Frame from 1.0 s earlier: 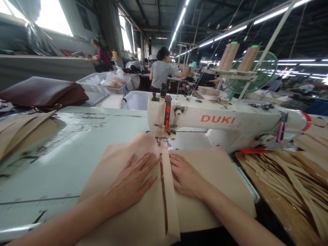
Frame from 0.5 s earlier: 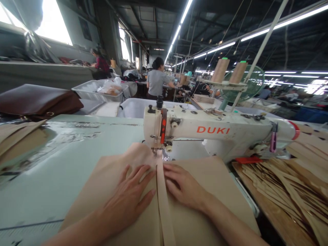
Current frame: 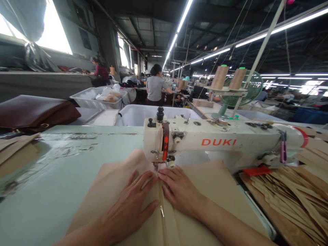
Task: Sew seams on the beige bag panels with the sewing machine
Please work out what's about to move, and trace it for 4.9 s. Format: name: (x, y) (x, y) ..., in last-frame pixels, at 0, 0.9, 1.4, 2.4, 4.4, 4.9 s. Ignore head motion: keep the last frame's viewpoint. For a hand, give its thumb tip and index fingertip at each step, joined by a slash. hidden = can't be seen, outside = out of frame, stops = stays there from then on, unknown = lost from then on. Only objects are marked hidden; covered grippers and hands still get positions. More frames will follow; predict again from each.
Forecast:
beige bag panel with zipper: (162, 206) (161, 201) (158, 226) (159, 228) (156, 196) (152, 184)
left hand: (154, 201)/(159, 177) (153, 194)/(160, 173) outside outside unknown
right hand: (164, 187)/(156, 177) (163, 183)/(156, 173) outside outside (159, 208)/(153, 196) (163, 186)/(155, 184)

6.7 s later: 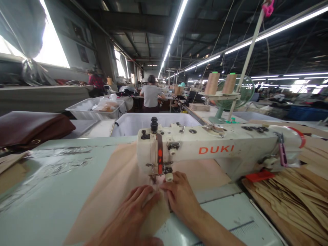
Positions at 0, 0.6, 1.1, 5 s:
beige bag panel with zipper: (143, 180) (137, 178) (135, 175) (184, 176)
left hand: (158, 240)/(162, 195) (161, 227)/(162, 188) (161, 221)/(162, 186) (149, 193)/(151, 195)

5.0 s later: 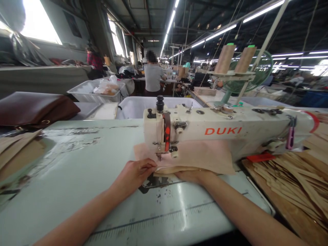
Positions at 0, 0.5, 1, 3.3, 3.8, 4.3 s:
left hand: (155, 168)/(157, 170) (154, 169)/(155, 173) (157, 180)/(162, 177) (158, 189)/(161, 165) unknown

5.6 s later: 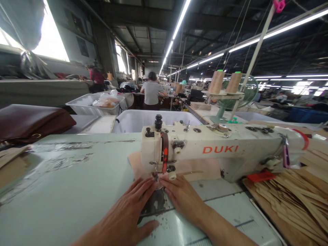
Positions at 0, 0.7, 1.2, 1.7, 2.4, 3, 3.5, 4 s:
beige bag panel with zipper: (184, 169) (184, 166) (206, 244) outside (204, 244) (207, 245) outside outside
right hand: (166, 190)/(158, 181) (169, 185)/(164, 174) outside outside outside outside outside outside

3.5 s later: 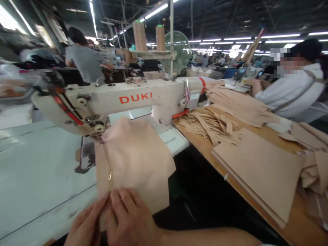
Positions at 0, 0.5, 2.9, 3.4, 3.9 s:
beige bag panel with zipper: (132, 164) (133, 159) (123, 144) (124, 143) (120, 138)
left hand: (109, 199)/(107, 195) (111, 193)/(112, 195) (99, 166)/(101, 148) (94, 165)/(99, 148) (95, 166)/(97, 147)
right hand: (108, 216)/(107, 200) (119, 202)/(111, 191) unknown

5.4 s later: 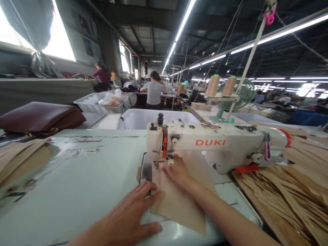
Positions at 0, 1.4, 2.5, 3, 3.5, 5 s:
beige bag panel with zipper: (182, 188) (181, 170) (173, 198) (178, 204) (178, 200) (186, 189)
left hand: (160, 230)/(166, 194) (156, 201)/(161, 172) (153, 189)/(158, 180) (156, 199)/(160, 177) (156, 201)/(162, 178) (153, 197)/(160, 173)
right hand: (165, 170)/(163, 167) (166, 173)/(162, 173) (173, 178)/(177, 178) (165, 170)/(163, 169) unknown

